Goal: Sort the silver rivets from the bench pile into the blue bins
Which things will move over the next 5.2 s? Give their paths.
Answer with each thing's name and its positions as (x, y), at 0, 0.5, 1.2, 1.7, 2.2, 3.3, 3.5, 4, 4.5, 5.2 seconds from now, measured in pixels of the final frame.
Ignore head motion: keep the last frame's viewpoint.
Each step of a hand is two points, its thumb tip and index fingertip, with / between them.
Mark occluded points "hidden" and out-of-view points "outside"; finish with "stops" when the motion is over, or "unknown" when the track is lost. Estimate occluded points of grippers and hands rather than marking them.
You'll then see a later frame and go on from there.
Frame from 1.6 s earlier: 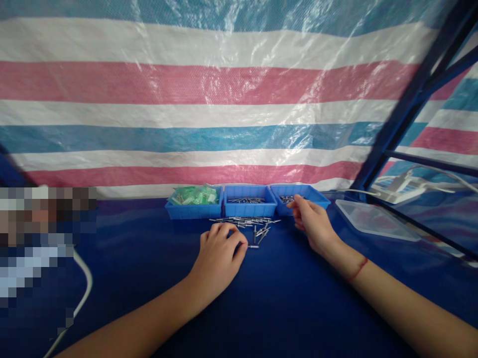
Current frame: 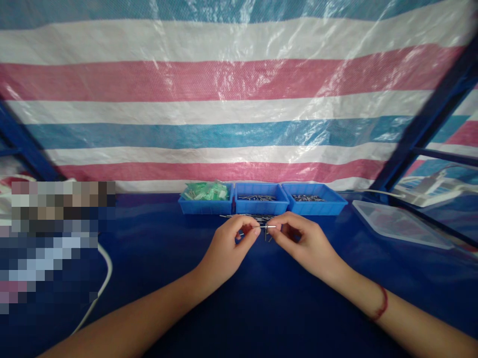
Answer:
silver rivet: (267, 227) (315, 183) hidden hidden hidden hidden hidden hidden hidden hidden
silver rivet: hidden (245, 233) (264, 234) (263, 234) (262, 233) (323, 193) hidden hidden hidden hidden
silver rivet: hidden hidden hidden hidden hidden hidden hidden (254, 230) (265, 238) (266, 240)
left hand: (257, 230)/(259, 231) (248, 232)/(251, 223) (257, 233)/(259, 236) (260, 233)/(261, 234) (259, 233)/(261, 232) (253, 235)/(254, 233) (246, 236)/(234, 231) (244, 230)/(243, 236) (260, 239)/(264, 237) (263, 238)/(265, 241)
right hand: (271, 230)/(268, 231) (319, 190)/(315, 192) (267, 239)/(262, 238) (264, 241)/(261, 250) (265, 240)/(263, 248) (326, 193)/(325, 195) (316, 198)/(316, 197) (274, 233)/(268, 230) (267, 244)/(264, 249) (260, 247)/(261, 256)

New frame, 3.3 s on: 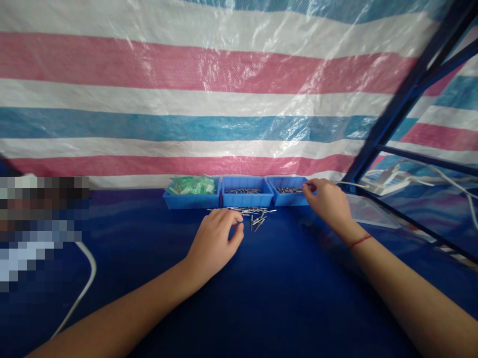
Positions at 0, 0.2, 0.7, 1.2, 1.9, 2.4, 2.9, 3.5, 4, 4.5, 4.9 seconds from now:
silver rivet: hidden hidden (241, 221) (251, 227) (252, 230) (251, 222) (275, 192) hidden hidden hidden hidden
silver rivet: hidden hidden hidden hidden hidden hidden hidden hidden hidden (235, 221) (249, 219)
left hand: (239, 225)/(241, 224) (233, 228)/(221, 223) (231, 222)/(230, 228) (246, 229)/(250, 227) (249, 228)/(251, 230) (242, 222)/(244, 223) (244, 224)/(247, 216) (222, 219)/(223, 211) (220, 217)/(224, 214) (229, 219)/(231, 221) (243, 220)/(246, 222)
right hand: (305, 185)/(305, 187) (297, 190)/(297, 188) (259, 223)/(254, 220) (253, 233)/(250, 238) (246, 236)/(247, 244) (253, 225)/(252, 230) (275, 197)/(274, 200) (284, 192)/(284, 187) (261, 215)/(258, 213) (258, 219)/(255, 219) (253, 223)/(251, 221)

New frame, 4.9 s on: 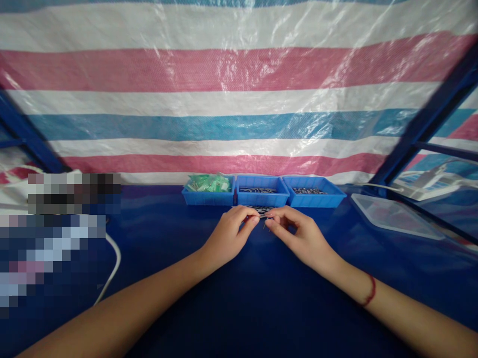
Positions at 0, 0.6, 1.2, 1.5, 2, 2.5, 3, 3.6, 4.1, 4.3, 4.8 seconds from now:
silver rivet: (264, 218) (266, 220) (264, 223) (307, 182) hidden hidden hidden hidden hidden hidden hidden
silver rivet: hidden hidden hidden hidden (257, 230) (263, 228) (262, 225) (264, 221) (298, 189) hidden hidden
left hand: (257, 219)/(261, 221) (261, 223)/(263, 223) (263, 227)/(260, 224) (261, 230)/(264, 227) (254, 227)/(255, 232) (263, 230)/(262, 229) (259, 221)/(260, 223) (258, 222)/(259, 223) (262, 232)/(266, 221) (263, 235)/(266, 223) (261, 232)/(254, 210)
right hand: (268, 222)/(266, 220) (270, 222)/(266, 224) (266, 226)/(264, 233) (302, 191)/(300, 198) (284, 203)/(281, 215) (264, 233)/(261, 236) (265, 228)/(262, 233) (270, 223)/(269, 225) (304, 192)/(302, 195) (322, 181)/(324, 179) (270, 224)/(268, 213)

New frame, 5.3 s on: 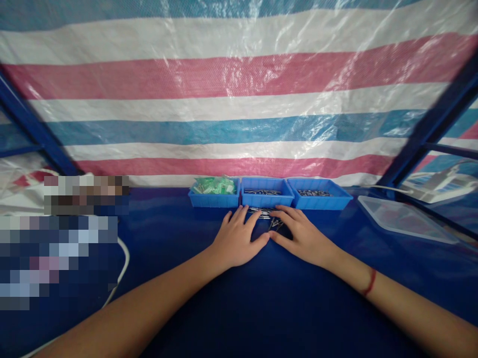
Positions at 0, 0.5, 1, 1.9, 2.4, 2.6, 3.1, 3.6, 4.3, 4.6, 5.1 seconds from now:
pile of silver rivets: (267, 219) (267, 222) (269, 223) (270, 230) stops
silver rivet: hidden hidden hidden (266, 226) (267, 222) (268, 223) (268, 221) (272, 218) hidden hidden hidden
left hand: (267, 235)/(260, 213) (266, 236)/(263, 213) (266, 236)/(265, 213) (261, 227)/(267, 227) (264, 223)/(266, 220) (264, 222)/(265, 220) (264, 221)/(265, 221) (262, 222)/(265, 222) (258, 230)/(260, 222) (263, 229)/(271, 215) (255, 227)/(265, 223)
right hand: (272, 233)/(270, 215) (272, 233)/(268, 216) (272, 233)/(267, 217) (276, 229)/(269, 231) (273, 225)/(269, 228) (273, 227)/(268, 231) (274, 225)/(270, 228) (279, 221)/(278, 221) (322, 186)/(326, 182) (285, 211)/(282, 210) (279, 220)/(275, 223)

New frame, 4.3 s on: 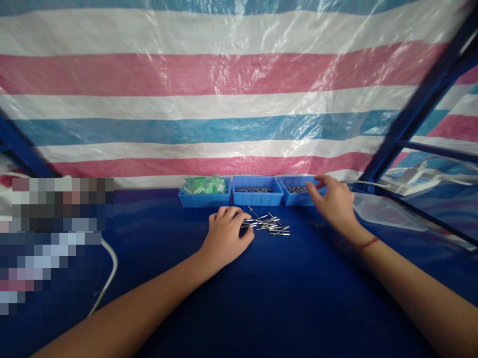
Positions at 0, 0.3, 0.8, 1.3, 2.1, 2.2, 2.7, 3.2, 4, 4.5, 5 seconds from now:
silver rivet: hidden hidden (260, 217) (260, 220) (261, 221) (262, 221) (258, 220) (264, 218) (262, 219) (259, 220) (296, 190)
left hand: (249, 228)/(251, 220) (254, 227)/(261, 213) (246, 226)/(256, 221) (248, 223)/(260, 223) (253, 223)/(264, 220) (256, 224)/(266, 223) (254, 219)/(257, 219) (258, 222)/(264, 221) (259, 224)/(260, 225) (260, 222)/(257, 223) (250, 219)/(253, 215)
right hand: (309, 183)/(313, 179) (275, 208)/(272, 208) (269, 218)/(265, 221) (266, 222)/(263, 228) (266, 224)/(263, 230) (265, 225)/(261, 227) (262, 229)/(259, 228) (266, 220)/(267, 223) (266, 223)/(267, 225) (263, 224)/(261, 229) (297, 187)/(293, 197)

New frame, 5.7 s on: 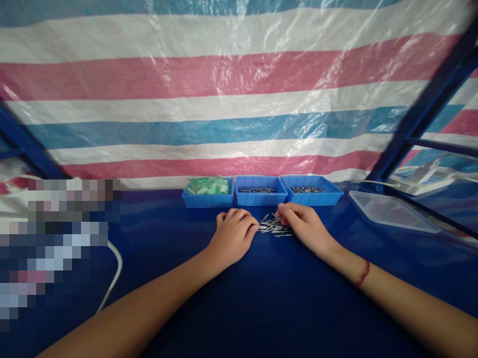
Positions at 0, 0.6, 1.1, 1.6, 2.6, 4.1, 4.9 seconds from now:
silver rivet: hidden (263, 224) (263, 223) (264, 223) (311, 180) hidden hidden
left hand: (257, 225)/(258, 229) (262, 224)/(264, 224) (262, 223)/(264, 224) (262, 223)/(262, 223) (248, 218)/(254, 209) (260, 228)/(260, 230) (259, 220)/(259, 221)
right hand: (278, 205)/(276, 219) (265, 229)/(264, 231) (262, 230)/(261, 232) (264, 228)/(263, 231) (310, 182)/(309, 184) (266, 231)/(263, 230) (267, 225)/(260, 225)

